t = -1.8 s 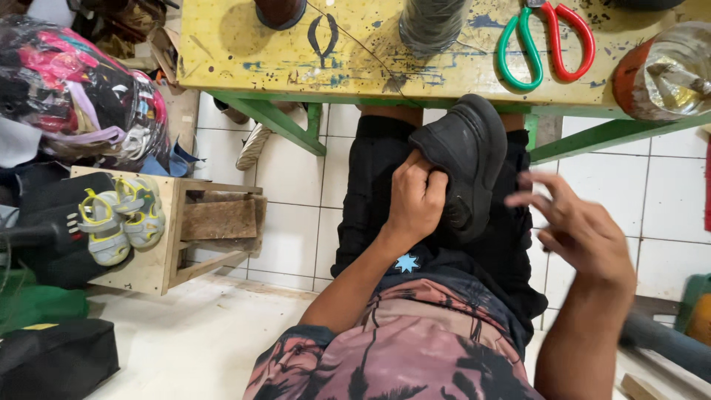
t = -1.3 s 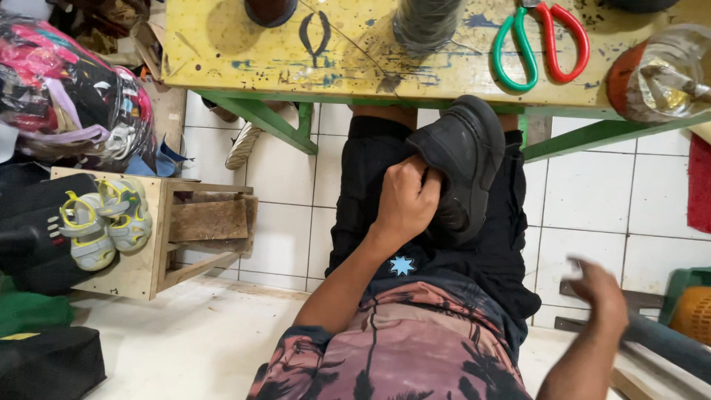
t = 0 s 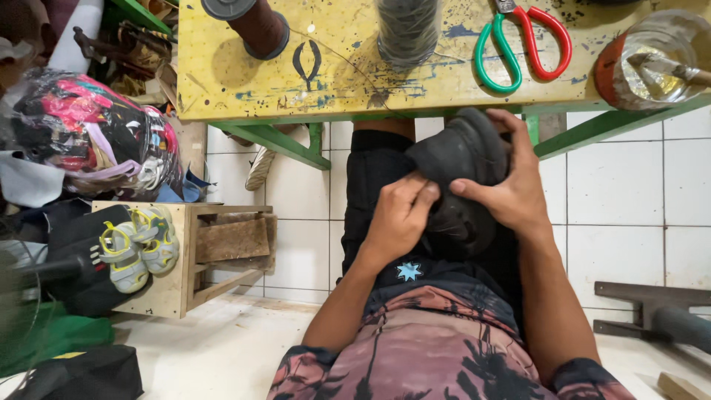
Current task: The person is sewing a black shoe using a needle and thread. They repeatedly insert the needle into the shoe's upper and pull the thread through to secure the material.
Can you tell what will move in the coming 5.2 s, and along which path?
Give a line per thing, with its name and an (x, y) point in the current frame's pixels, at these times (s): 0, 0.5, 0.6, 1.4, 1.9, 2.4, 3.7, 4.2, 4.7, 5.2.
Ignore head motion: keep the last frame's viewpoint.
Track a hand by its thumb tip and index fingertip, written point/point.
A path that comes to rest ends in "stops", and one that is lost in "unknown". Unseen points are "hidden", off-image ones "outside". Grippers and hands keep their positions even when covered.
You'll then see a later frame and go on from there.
black shoe: (461, 176) (443, 175) (455, 169) (456, 167) (486, 165) (453, 167) (456, 169) (457, 164) stops
left hand: (434, 183)/(437, 198) (416, 183)/(409, 211) (438, 179)/(430, 204) (416, 178)/(428, 159) (464, 171)/(474, 150) (430, 191)/(429, 189) (433, 179)/(447, 171) (459, 174)/(456, 163) stops
right hand: (451, 184)/(495, 107) (504, 158)/(528, 121) (462, 185)/(516, 98) (465, 176)/(490, 129) (497, 220)/(500, 200) (445, 183)/(486, 177) (459, 181)/(492, 178) (547, 168)/(549, 150) (487, 163)/(477, 153) (491, 162)/(478, 153)

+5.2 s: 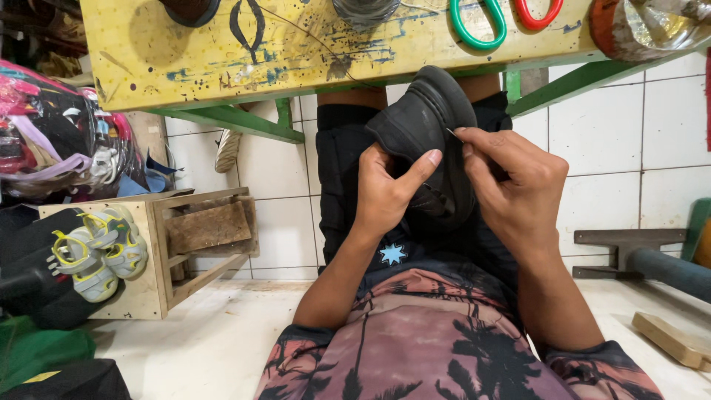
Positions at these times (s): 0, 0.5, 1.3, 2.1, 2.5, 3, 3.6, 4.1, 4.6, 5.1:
black shoe: (431, 142) (428, 144) (431, 147) (431, 152) (435, 150) (432, 149) (439, 150) (445, 147) stops
sewing awl needle: (453, 132) (451, 134) (466, 136) hidden hidden hidden hidden (498, 131) (490, 187) (513, 151)
dark sewing thread: hidden hidden hidden hidden hidden hidden hidden (481, 128) (491, 135) (503, 142)
left hand: (438, 154)/(432, 142) (436, 152)/(431, 136) (443, 157)/(436, 154) (383, 189)/(381, 195) (422, 155)/(425, 147) (419, 158)/(413, 171) (423, 157)/(429, 161) (419, 155)/(429, 145) (422, 159)/(438, 144) (423, 155)/(431, 132)
right hand: (471, 143)/(456, 133) (464, 144)/(454, 136) (460, 128)/(478, 129) (495, 136)/(485, 128) (470, 131)/(482, 126) (473, 133)/(485, 132) (478, 129)/(480, 131) (503, 134)/(516, 127) (510, 153)/(505, 154) (524, 147)/(520, 159)

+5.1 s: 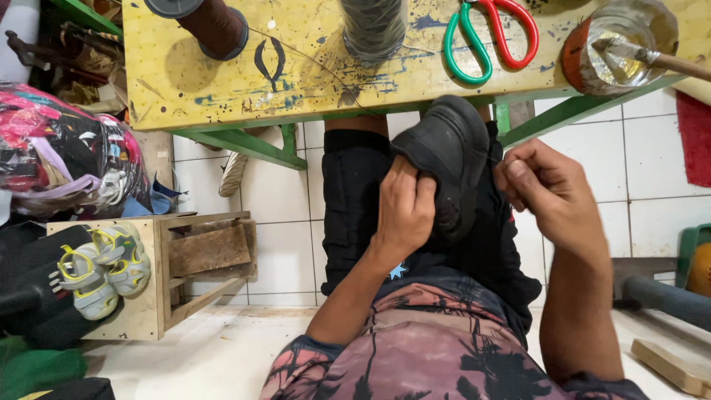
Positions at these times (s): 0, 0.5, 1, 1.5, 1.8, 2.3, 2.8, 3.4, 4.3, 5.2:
black shoe: (448, 162) (442, 161) (428, 161) (430, 167) (432, 166) (427, 167) (431, 160) stops
sewing awl needle: (502, 167) hidden hidden hidden hidden hidden hidden hidden hidden (456, 155)
dark sewing thread: (493, 159) (510, 179) (520, 190) (527, 198) (518, 197) (498, 193) (462, 188) (479, 156) hidden (496, 180)
left hand: (424, 170)/(431, 151) (419, 174)/(425, 161) (409, 179)/(413, 162) (412, 183)/(407, 201) (413, 182)/(407, 203) (376, 203)/(385, 207) (413, 183)/(423, 165) (407, 178)/(425, 162) (405, 176)/(422, 165) (436, 175)/(432, 167)
right hand: (512, 163)/(509, 173) (483, 152)/(483, 137) (467, 156)/(467, 169) (579, 263)/(586, 272) (498, 179)/(511, 150) (429, 188)/(483, 194) (445, 204)/(445, 204) (429, 184)/(473, 176) (446, 192)/(469, 175) (470, 171)/(461, 148)

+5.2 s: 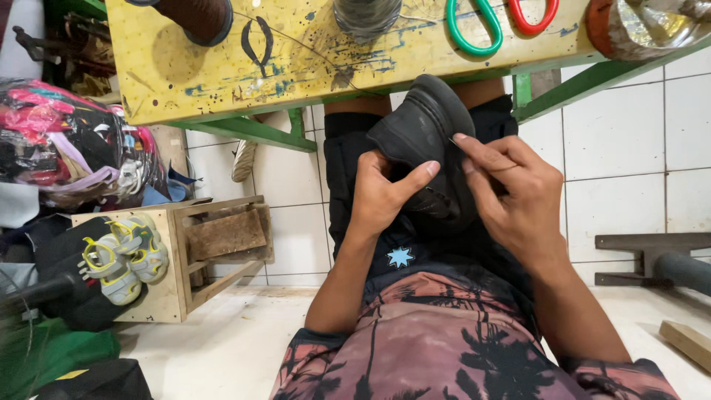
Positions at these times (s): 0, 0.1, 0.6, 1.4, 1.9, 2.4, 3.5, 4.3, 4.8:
black shoe: (428, 149) (425, 149) (428, 147) (424, 151) (418, 159) (422, 155) (429, 162) (437, 151) (443, 150)
sewing awl needle: (455, 142) (454, 144) (452, 143) (477, 157) (457, 149) (460, 143) (462, 141) hidden hidden
dark sewing thread: (500, 169) (499, 168) (498, 164) (478, 137) (453, 125) (455, 112) hidden hidden hidden
left hand: (435, 165)/(431, 155) (434, 168)/(430, 155) (434, 164)/(430, 153) (432, 161)/(427, 151) (427, 161)/(415, 175) (430, 171)/(422, 173) (361, 184)/(374, 170) (427, 166)/(434, 146) (432, 164)/(438, 145)
right hand: (471, 160)/(460, 135) (467, 157)/(453, 139) (471, 156)/(453, 139) (464, 157)/(453, 140) (450, 146)/(449, 142) (447, 143)/(456, 139) (477, 137)/(471, 143) (489, 146)/(484, 146) (479, 131)/(477, 130)

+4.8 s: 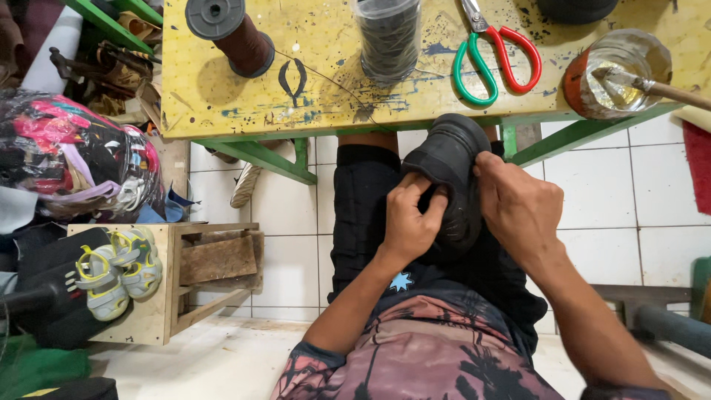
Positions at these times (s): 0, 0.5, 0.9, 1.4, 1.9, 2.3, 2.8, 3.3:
sewing awl needle: hidden (546, 188) (490, 199) (516, 193) (519, 185) (530, 193) (494, 165) hidden
dark sewing thread: hidden (507, 167) (488, 169) (500, 174) (495, 171) (491, 168) (492, 156) (520, 209)
left hand: (441, 189)/(447, 173) (435, 189)/(446, 184) (433, 189)/(443, 189) (439, 187)/(445, 164) (439, 188)/(449, 168) (438, 190)/(449, 166) (435, 192)/(450, 168) (432, 188)/(441, 177)
right hand: (482, 164)/(480, 163) (531, 167)/(554, 164) (503, 174)/(497, 179) (519, 175)/(519, 190) (486, 169)/(490, 164) (515, 179)/(505, 182) (492, 158)/(489, 153) (534, 242)/(553, 255)

